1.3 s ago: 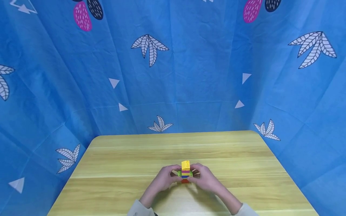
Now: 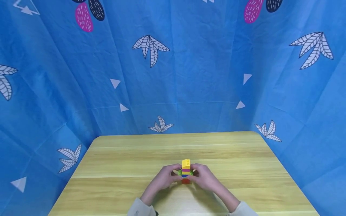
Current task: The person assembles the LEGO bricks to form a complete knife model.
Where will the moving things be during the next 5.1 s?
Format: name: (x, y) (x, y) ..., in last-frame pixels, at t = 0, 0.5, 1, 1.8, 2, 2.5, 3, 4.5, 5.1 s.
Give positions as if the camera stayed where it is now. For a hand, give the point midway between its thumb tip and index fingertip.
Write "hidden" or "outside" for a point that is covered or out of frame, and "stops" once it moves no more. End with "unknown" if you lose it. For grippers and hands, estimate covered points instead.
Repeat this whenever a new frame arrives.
multicolored LEGO knife model: (186, 172) (185, 167) (185, 166) (185, 164) stops
left hand: (186, 173) (186, 169) (186, 167) (183, 161) stops
right hand: (187, 174) (186, 169) (186, 167) (186, 166) (186, 166) (187, 162) stops

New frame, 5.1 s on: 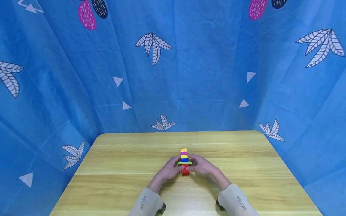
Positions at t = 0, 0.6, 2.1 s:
left hand: (185, 160) (185, 159) (150, 154)
right hand: (187, 161) (188, 161) (211, 157)

